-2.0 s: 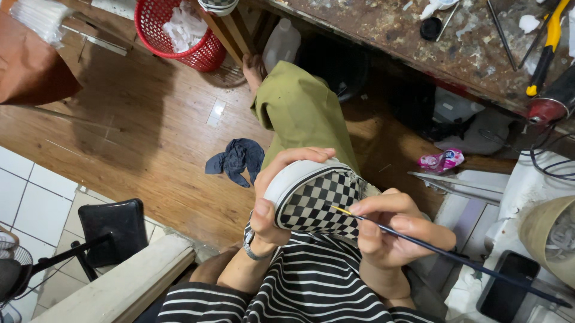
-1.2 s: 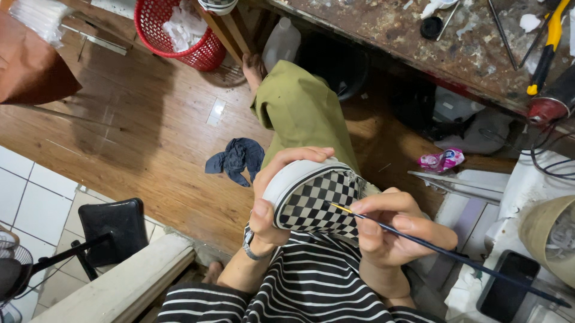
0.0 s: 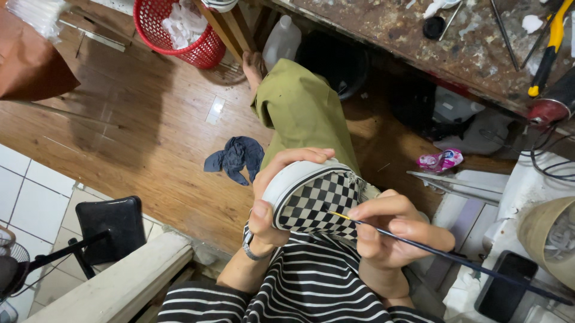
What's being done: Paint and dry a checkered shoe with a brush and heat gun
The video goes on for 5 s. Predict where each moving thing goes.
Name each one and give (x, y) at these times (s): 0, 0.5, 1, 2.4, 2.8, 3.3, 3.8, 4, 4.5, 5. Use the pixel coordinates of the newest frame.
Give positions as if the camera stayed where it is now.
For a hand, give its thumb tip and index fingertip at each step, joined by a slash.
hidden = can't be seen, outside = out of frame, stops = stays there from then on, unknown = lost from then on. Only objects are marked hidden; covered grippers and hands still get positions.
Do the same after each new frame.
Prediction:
black and white checkered slip-on shoe: (318, 197) (317, 201) (314, 203) (300, 180) (248, 153) (283, 150) (282, 143) (270, 129) (270, 125) (266, 134)
long thin dark blue paintbrush: (449, 257) (447, 253) (447, 252) (511, 198) (431, 116) (509, 95) (519, 9) (508, 8) (499, 6) (453, 137)
left hand: (261, 209)/(321, 168) (257, 212)/(318, 168) (255, 214)/(317, 169) (246, 220)/(283, 161) (261, 202)/(227, 145) (302, 203)/(238, 158) (298, 195)/(237, 161) (297, 176)/(228, 161) (299, 172)/(236, 158) (295, 180)/(234, 163)
right hand: (366, 226)/(405, 232) (369, 223)/(404, 229) (365, 223)/(403, 228) (468, 186)/(498, 185) (415, 111)/(438, 106) (495, 89)/(520, 88) (472, 18)/(498, 7) (467, 17)/(490, 4) (464, 15)/(486, 1) (439, 137)/(434, 132)

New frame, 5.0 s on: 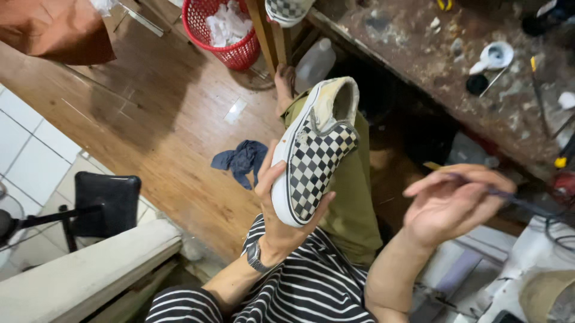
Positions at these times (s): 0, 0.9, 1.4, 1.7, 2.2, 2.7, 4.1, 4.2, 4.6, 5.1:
black and white checkered slip-on shoe: (315, 151) (332, 191) stops
long thin dark blue paintbrush: (494, 192) (436, 272) (426, 280) (425, 280) (427, 277) (426, 277) (422, 280) stops
left hand: (331, 200)/(282, 172) (347, 253)/(306, 241) (353, 244)/(309, 238) (352, 242)/(311, 236) (348, 249)/(312, 238) (351, 244)/(308, 239) (348, 247)/(307, 241) stops
right hand: (482, 190)/(473, 183) (388, 257)/(408, 257) (372, 257)/(399, 259) (369, 257)/(394, 258) (369, 253)/(394, 255) (371, 255)/(398, 258) (365, 256)/(391, 259) stops

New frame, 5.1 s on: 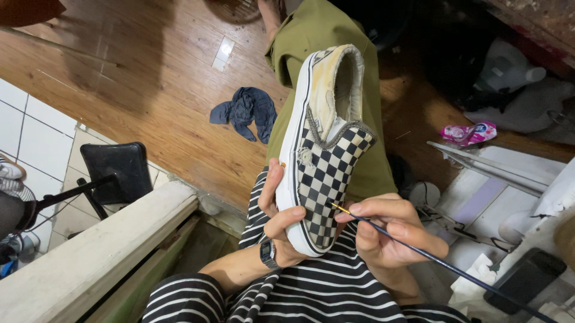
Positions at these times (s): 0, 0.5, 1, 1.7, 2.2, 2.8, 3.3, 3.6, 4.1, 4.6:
black and white checkered slip-on shoe: (326, 150) (325, 150) (325, 150) (325, 151) (326, 151) (326, 151) (323, 153) (305, 166) (324, 174) (331, 181)
long thin dark blue paintbrush: (443, 263) (441, 263) (441, 265) (442, 267) (446, 263) (448, 264) (504, 238) (533, 211) (515, 183) (506, 148)
left hand: (347, 222)/(299, 220) (347, 222)/(297, 219) (351, 215)/(297, 216) (351, 217)/(299, 219) (346, 221)/(298, 220) (348, 225)/(298, 219) (353, 213)/(296, 214) (365, 274)/(277, 207) (349, 273)/(302, 205) (364, 261)/(296, 202)
right hand: (369, 231)/(400, 235) (371, 232)/(402, 237) (368, 234)/(400, 239) (367, 235)/(399, 240) (368, 231)/(404, 234) (368, 230)/(404, 235) (439, 221)/(474, 214) (455, 200)/(496, 187) (423, 192)/(456, 179) (424, 154)/(455, 149)

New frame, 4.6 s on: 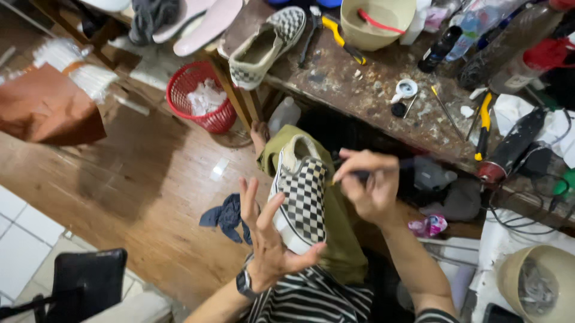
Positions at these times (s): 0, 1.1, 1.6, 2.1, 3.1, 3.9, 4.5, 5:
black and white checkered slip-on shoe: (299, 191) (307, 188) (306, 188) (306, 189) (306, 189) (308, 186) (303, 195) (312, 168)
long thin dark blue paintbrush: (377, 170) (398, 241) (394, 241) (392, 243) (397, 244) (392, 249) (389, 230) (381, 204)
left hand: (325, 247)/(281, 202) (335, 255)/(295, 234) (333, 255)/(294, 236) (332, 256)/(295, 235) (334, 258)/(294, 233) (336, 239)/(293, 213) (266, 201)/(289, 184) (289, 181)/(318, 170)
right hand: (345, 179)/(357, 173) (351, 228)/(373, 230) (345, 229)/(368, 231) (349, 232)/(369, 234) (348, 233)/(371, 237) (385, 256)/(390, 250) (391, 239)/(393, 219) (390, 217)/(383, 192)

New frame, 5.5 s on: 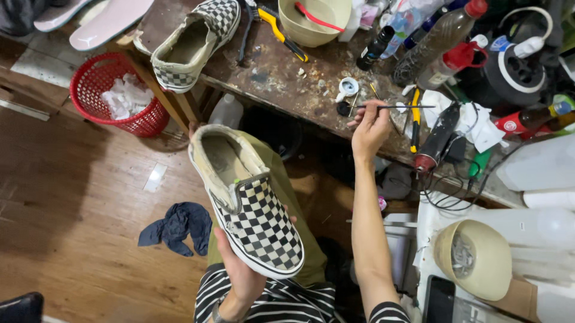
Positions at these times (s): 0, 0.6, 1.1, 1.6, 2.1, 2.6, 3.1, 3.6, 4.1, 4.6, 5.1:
black and white checkered slip-on shoe: (247, 201) (248, 197) (246, 197) (242, 208) (240, 214) (237, 216) stops
long thin dark blue paintbrush: (392, 107) (383, 104) (402, 167) (376, 253) (372, 279) (366, 279) (365, 278) (363, 278) stops
left hand: (218, 233)/(267, 204) (219, 232)/(260, 198) (217, 232)/(262, 196) (220, 252)/(244, 213) (220, 270)/(248, 225) (218, 274)/(248, 227) (217, 272)/(248, 225) (217, 273)/(246, 225) (217, 272)/(249, 226) (216, 273)/(252, 224) (217, 272)/(254, 223)
right hand: (375, 108)/(367, 109) (366, 107)/(359, 108) (404, 161)/(390, 159) (339, 250)/(330, 247) (335, 270)/(328, 269) (331, 273)/(325, 270) (328, 270)/(323, 268) (327, 271)/(320, 269) (328, 270)/(321, 270) (328, 267)/(322, 268) (326, 273)/(319, 271)

